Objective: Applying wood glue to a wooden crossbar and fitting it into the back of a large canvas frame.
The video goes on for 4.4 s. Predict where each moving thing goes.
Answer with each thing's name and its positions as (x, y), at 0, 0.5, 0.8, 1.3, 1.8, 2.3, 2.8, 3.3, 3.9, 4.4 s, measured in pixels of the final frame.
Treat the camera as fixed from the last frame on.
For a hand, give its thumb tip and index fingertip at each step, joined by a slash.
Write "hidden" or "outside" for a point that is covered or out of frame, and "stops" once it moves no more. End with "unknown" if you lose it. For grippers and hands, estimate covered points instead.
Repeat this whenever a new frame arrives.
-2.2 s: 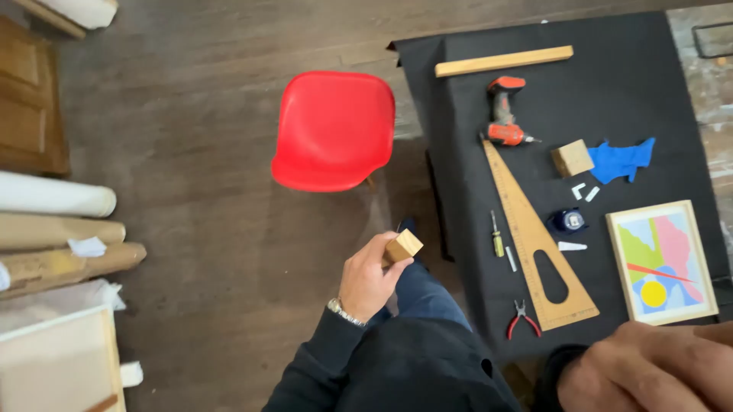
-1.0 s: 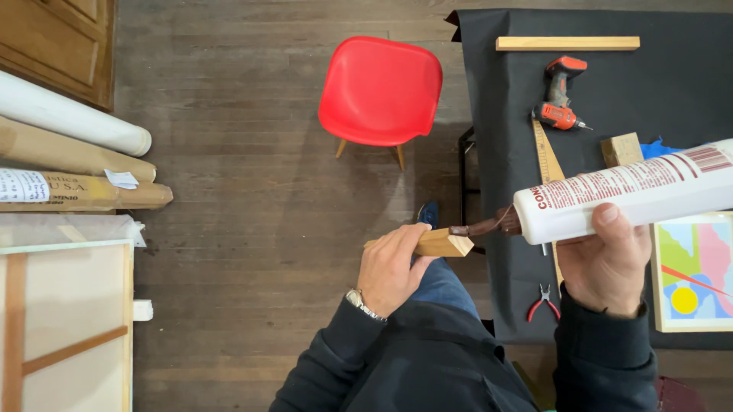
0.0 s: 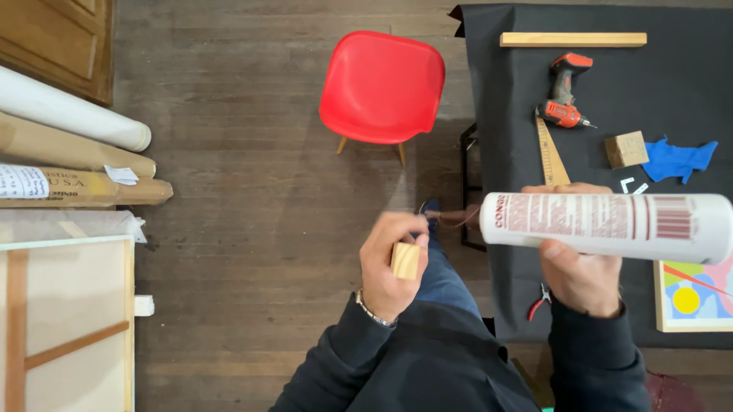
wooden crossbar: (404, 261) (453, 262) (438, 261) (429, 270) (410, 239) (413, 234) (415, 236) (415, 237) (373, 214) (356, 220)
white glue bottle with brown nozzle: (596, 224) (554, 222) (520, 214) (559, 213) (641, 219) (614, 216) (609, 212) (612, 218) (653, 216) (641, 221)
left hand: (425, 237)/(422, 226) (461, 257)/(463, 237) (468, 247)/(466, 227) (446, 271)/(459, 235) (423, 250)/(425, 231) (428, 247)/(430, 220) (429, 250)/(434, 223) (428, 252)/(434, 223) (377, 210)/(378, 201) (266, 205)/(277, 207)
right hand: (551, 243)/(565, 198) (524, 240)/(536, 188) (514, 228)/(508, 186) (561, 232)/(538, 191) (648, 239)/(628, 200) (586, 237)/(591, 199) (572, 234)/(577, 193) (579, 239)/(584, 199) (638, 236)/(635, 190) (635, 240)/(604, 206)

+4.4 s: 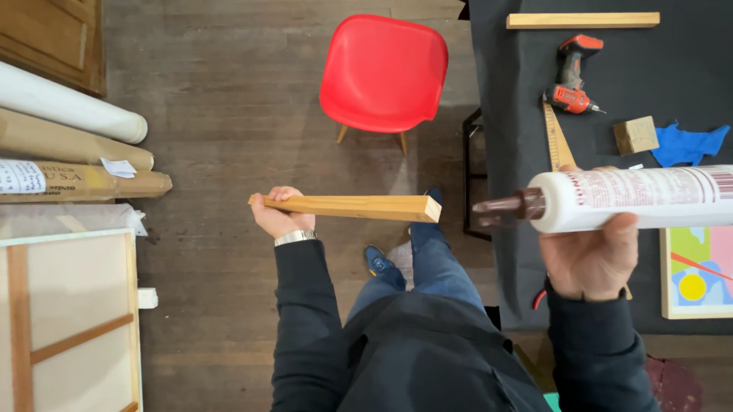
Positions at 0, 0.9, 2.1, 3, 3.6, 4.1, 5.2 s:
wooden crossbar: (347, 206) (359, 203) (333, 207) (324, 222) (343, 193) (236, 357) outside
white glue bottle with brown nozzle: (636, 199) (620, 199) (665, 156) (516, 129) (566, 47) (566, 47) hidden
left hand: (254, 194)/(265, 196) (268, 187)/(282, 190) (249, 204)/(264, 207) (235, 217)/(251, 216) (248, 205)/(267, 201) (232, 372)/outside outside
right hand: (632, 220)/(600, 185) (599, 216)/(581, 180) (714, 157)/(645, 152) (535, 125)/(513, 125) (391, 194)/(390, 147) (260, 363)/(235, 343) outside

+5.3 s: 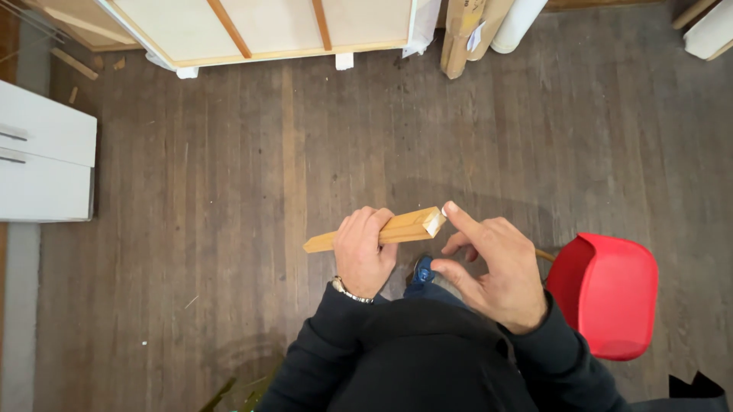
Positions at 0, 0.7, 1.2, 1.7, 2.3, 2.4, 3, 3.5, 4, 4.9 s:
wooden crossbar: (377, 232) (380, 232) (378, 231) (382, 228) (383, 229) (382, 227) (384, 227) (390, 232) (388, 225) (402, 228)
left hand: (389, 232)/(388, 214) (393, 233)/(392, 213) (394, 228)/(391, 211) (393, 226)/(391, 211) (394, 227)/(391, 211) (395, 225)/(391, 211) (395, 226)/(394, 210) (402, 229)/(400, 213) (403, 223)/(398, 211) (421, 225)/(410, 214)
right hand: (432, 269)/(447, 203) (422, 284)/(428, 232) (431, 261)/(443, 206) (439, 269)/(447, 216) (427, 283)/(436, 226) (424, 292)/(433, 240) (446, 252)/(461, 201) (534, 215)/(451, 190) (634, 263)/(541, 201) (502, 262)/(454, 197)

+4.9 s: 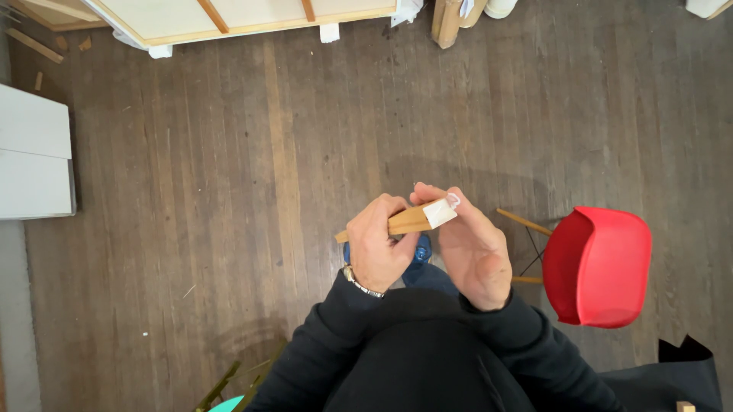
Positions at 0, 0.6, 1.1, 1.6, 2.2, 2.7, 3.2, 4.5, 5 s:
wooden crossbar: (396, 223) (410, 226) (376, 196) (328, 201) (423, 206) (384, 209) stops
left hand: (416, 219)/(404, 209) (429, 223)/(420, 212) (410, 194)/(403, 191) (237, 176)/(244, 182) (421, 240)/(406, 201) (414, 216)/(413, 192) stops
right hand: (503, 262)/(451, 193) (443, 226)/(457, 194) (489, 220)/(501, 233) (433, 259)/(413, 220) (408, 211)/(426, 168) (444, 235)/(454, 194) (426, 245)/(434, 200) (424, 245)/(433, 198) (428, 233)/(444, 186)

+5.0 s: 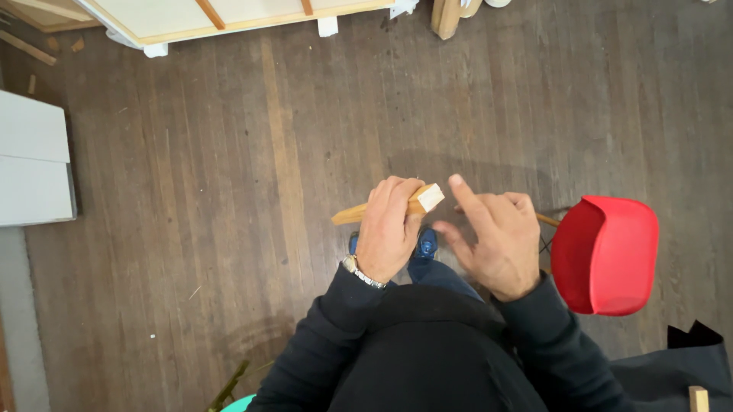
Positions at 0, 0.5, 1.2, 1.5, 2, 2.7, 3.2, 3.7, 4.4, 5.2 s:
wooden crossbar: (389, 207) (387, 210) (403, 217) (394, 216) (372, 202) (363, 164) (305, 116) (270, 80) (207, 30) (355, 156)
left hand: (421, 210)/(420, 184) (421, 210)/(419, 183) (435, 223)/(420, 198) (424, 218)/(407, 193) (404, 200)/(384, 183) (388, 164)/(359, 141) (328, 100)/(305, 66) (301, 61)/(279, 24) (230, 5)/outside (309, 197)/(316, 162)
right hand: (435, 231)/(451, 183) (411, 263)/(412, 215) (507, 225)/(439, 142) (517, 221)/(437, 145) (488, 252)/(452, 154) (395, 243)/(444, 130) (323, 216)/(345, 97) (276, 104)/(304, 2) (349, 29)/(363, 19) (388, 154)/(374, 105)

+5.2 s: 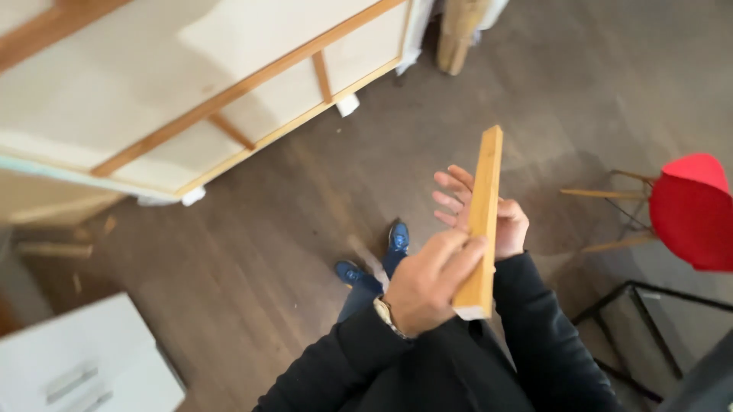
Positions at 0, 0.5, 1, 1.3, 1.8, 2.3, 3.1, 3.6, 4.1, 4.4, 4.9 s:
wooden crossbar: (483, 217) (494, 237) (479, 194) (453, 168) (433, 135) (421, 113) (416, 106) (436, 72) (447, 64) (416, 102) (358, 71)
left hand: (477, 271)/(481, 239) (503, 276)/(495, 260) (499, 224)/(493, 218) (484, 187)/(469, 186) (463, 147)/(453, 148) (450, 118)/(438, 120) (450, 111)/(435, 115) (479, 125)/(458, 126) (411, 113)/(395, 100) (416, 104)/(399, 88) (354, 67)/(343, 55)
right hand: (500, 202)/(452, 168) (479, 228)/(465, 202) (452, 194)/(434, 175) (431, 163)/(409, 164) (411, 136)/(394, 147) (399, 125)/(383, 130) (394, 121)/(382, 122) (425, 77)/(406, 60) (415, 100)/(407, 96) (402, 138)/(381, 116) (368, 125)/(362, 110)

